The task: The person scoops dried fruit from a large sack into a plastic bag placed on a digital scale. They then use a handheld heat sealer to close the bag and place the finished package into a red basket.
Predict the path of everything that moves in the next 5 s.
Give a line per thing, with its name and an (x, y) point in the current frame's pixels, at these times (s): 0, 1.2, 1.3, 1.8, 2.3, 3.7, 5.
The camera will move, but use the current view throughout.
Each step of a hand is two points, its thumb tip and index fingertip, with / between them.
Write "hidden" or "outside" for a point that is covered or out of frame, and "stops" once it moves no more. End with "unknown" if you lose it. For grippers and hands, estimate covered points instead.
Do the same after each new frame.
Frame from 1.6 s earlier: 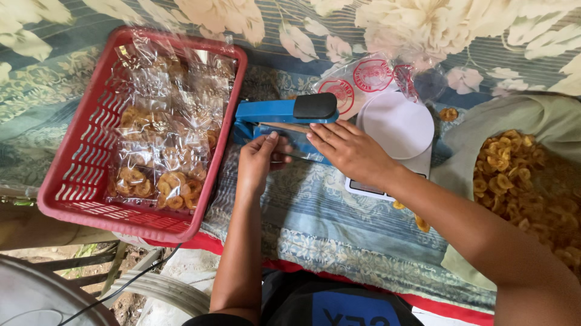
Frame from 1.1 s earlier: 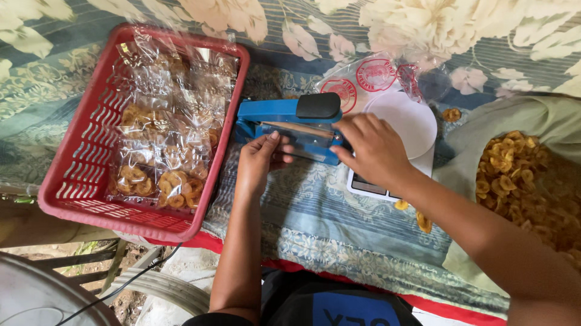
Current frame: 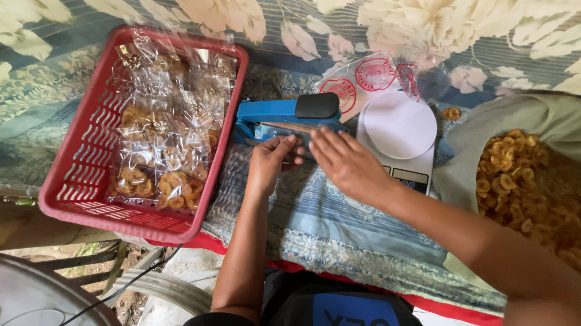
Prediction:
right hand: (333, 163)/(315, 142) (314, 149)/(308, 122) (313, 152)/(306, 123) (320, 146)/(317, 124) (280, 84)/(274, 66) (287, 100)/(288, 97) (293, 103)/(291, 93)

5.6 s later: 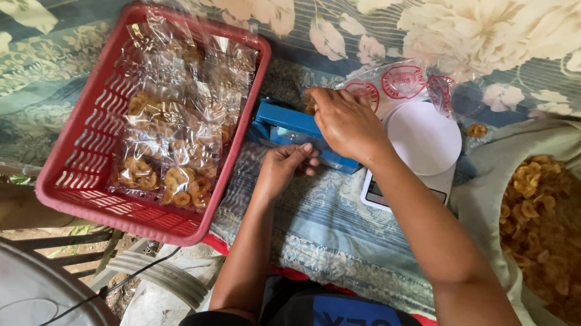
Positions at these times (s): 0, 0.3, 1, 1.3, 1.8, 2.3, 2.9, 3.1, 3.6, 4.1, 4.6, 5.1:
right hand: (318, 113)/(313, 92) (321, 112)/(313, 92) (326, 108)/(315, 92) (327, 108)/(314, 94) (325, 106)/(312, 94) (325, 106)/(317, 97) (318, 102)/(313, 90) (319, 100)/(312, 90) (322, 106)/(314, 95) (325, 107)/(312, 96) (327, 107)/(316, 98) (326, 110)/(317, 103)

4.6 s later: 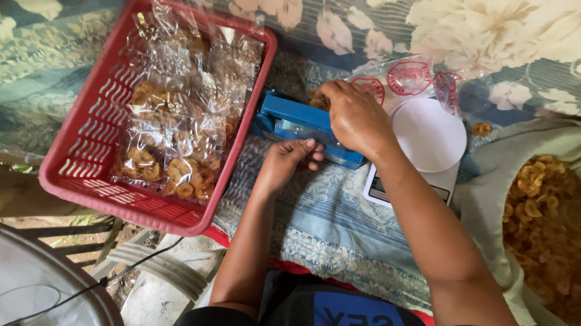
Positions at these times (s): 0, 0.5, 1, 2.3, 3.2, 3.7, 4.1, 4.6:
left hand: (310, 141)/(319, 149) (309, 143)/(319, 150) (314, 144)/(324, 152) (317, 148)/(324, 152) (328, 138)/(337, 142) stops
right hand: (334, 103)/(323, 93) (332, 105)/(324, 98) (334, 106)/(323, 99) (332, 101)/(326, 101) (333, 92)/(322, 81) (335, 98)/(325, 90) (334, 102)/(323, 95) (334, 105)/(323, 98)

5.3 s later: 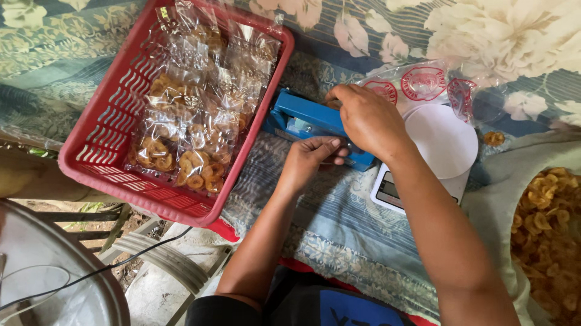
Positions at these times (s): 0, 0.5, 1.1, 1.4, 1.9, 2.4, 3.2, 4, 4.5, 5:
right hand: (347, 104)/(334, 97) (346, 106)/(333, 95) (346, 108)/(333, 99) (347, 109)/(333, 96) (346, 108)/(332, 95) (346, 106)/(333, 95) (346, 106)/(334, 94) (346, 107)/(333, 96) (346, 105)/(334, 94) (347, 87)/(334, 79)

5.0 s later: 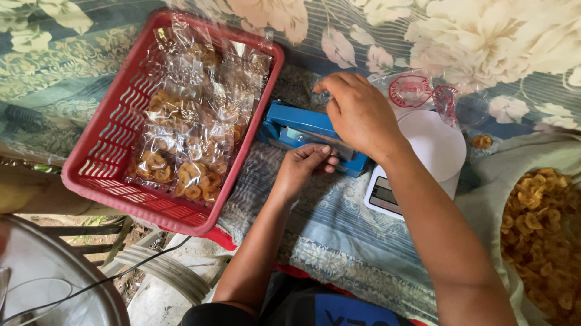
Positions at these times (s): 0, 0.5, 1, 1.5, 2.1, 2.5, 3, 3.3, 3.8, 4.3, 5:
right hand: (335, 98)/(322, 91) (330, 93)/(318, 86) (329, 97)/(317, 91) (368, 72)/(356, 68) (350, 107)/(346, 104) (356, 102)/(356, 99) (341, 102)/(342, 99) (359, 102)/(360, 97) (374, 78)/(373, 78) (318, 80)/(305, 70) (331, 102)/(318, 94)

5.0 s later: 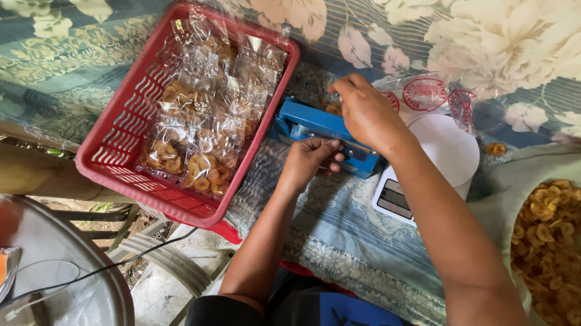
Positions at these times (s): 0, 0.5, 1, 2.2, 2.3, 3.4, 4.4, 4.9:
right hand: (345, 99)/(333, 91) (348, 105)/(333, 96) (348, 109)/(330, 98) (354, 109)/(334, 94) (356, 109)/(335, 93) (356, 109)/(337, 94) (346, 85)/(332, 77) (431, 94)/(423, 75)

